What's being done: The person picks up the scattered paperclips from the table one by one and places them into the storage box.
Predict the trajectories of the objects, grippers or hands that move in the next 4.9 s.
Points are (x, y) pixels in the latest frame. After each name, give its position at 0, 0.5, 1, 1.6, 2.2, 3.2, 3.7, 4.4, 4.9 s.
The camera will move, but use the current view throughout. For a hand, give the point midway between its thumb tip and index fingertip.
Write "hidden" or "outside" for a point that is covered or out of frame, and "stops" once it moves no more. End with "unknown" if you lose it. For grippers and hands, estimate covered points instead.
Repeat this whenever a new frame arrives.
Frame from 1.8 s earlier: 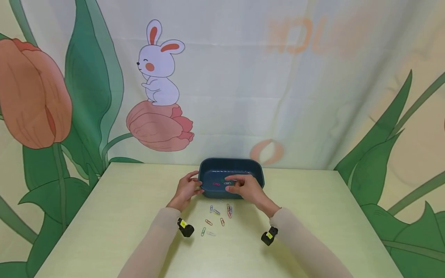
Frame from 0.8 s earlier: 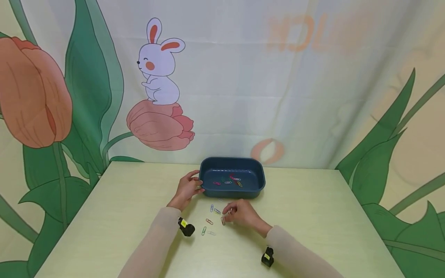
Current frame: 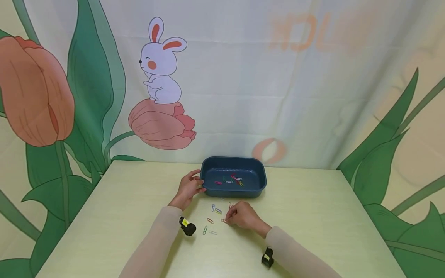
red paperclip: (224, 221) (224, 224) (228, 216) (239, 185) (241, 173) (242, 166) hidden hidden hidden
right hand: (221, 212) (222, 214) (226, 207) (235, 184) (236, 170) (236, 164) (236, 163) (232, 166) (228, 176)

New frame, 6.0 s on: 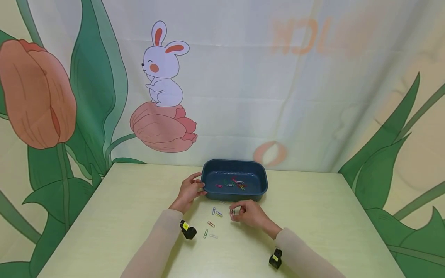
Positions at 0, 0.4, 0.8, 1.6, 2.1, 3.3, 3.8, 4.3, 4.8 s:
blue paperclip: (234, 212) (234, 213) (236, 216) (233, 220) (234, 221) (245, 184) (241, 175) (234, 177) hidden
right hand: (225, 206) (227, 206) (229, 207) (230, 211) (231, 213) (239, 176) (235, 169) (229, 169) (231, 169)

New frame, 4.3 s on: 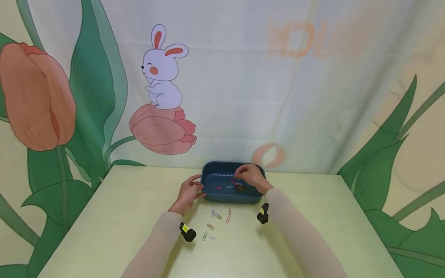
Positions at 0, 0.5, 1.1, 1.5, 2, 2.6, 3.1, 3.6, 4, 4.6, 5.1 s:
left hand: (200, 175) (200, 176) (200, 176) (200, 176) (200, 175) (200, 175) (201, 177) (201, 195) (200, 212) (202, 225) (200, 225)
right hand: (229, 171) (230, 171) (241, 169) (253, 170) (255, 175) stops

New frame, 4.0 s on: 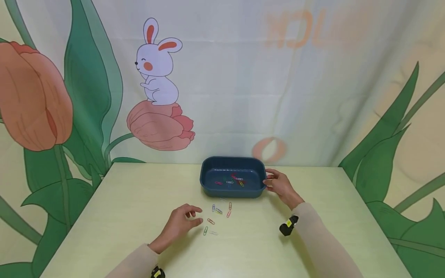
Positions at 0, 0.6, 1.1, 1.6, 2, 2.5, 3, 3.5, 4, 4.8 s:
green paperclip: (205, 230) (206, 230) (207, 229) (207, 213) (208, 187) (210, 173) (212, 165) (215, 162) (218, 177) (218, 177)
left hand: (200, 207) (203, 220) (201, 220) (201, 206) (203, 185) (204, 172) (207, 165) (210, 161) (211, 158) (206, 172)

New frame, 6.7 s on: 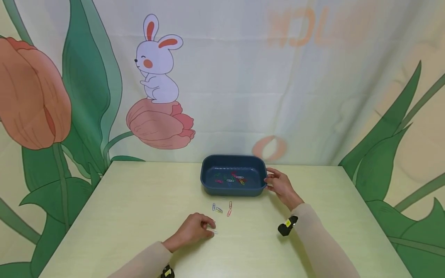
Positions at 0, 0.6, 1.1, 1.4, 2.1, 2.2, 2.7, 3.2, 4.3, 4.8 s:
white paperclip: (215, 232) (215, 227) (210, 208) (208, 189) (215, 169) (215, 165) (217, 157) (217, 177) stops
left hand: (210, 222) (209, 217) (206, 197) (204, 184) (210, 165) (210, 163) (212, 156) (213, 156) (209, 169) (210, 185)

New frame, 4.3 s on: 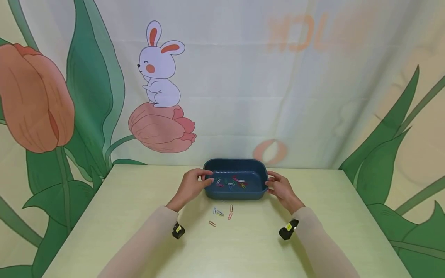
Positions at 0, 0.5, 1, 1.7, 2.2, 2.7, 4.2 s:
orange paperclip: (212, 223) (212, 223) (212, 223) (212, 223) (212, 226) (213, 224) (224, 170)
left hand: (210, 172) (211, 189) (211, 206) (209, 214) (209, 216) (208, 213) (220, 164)

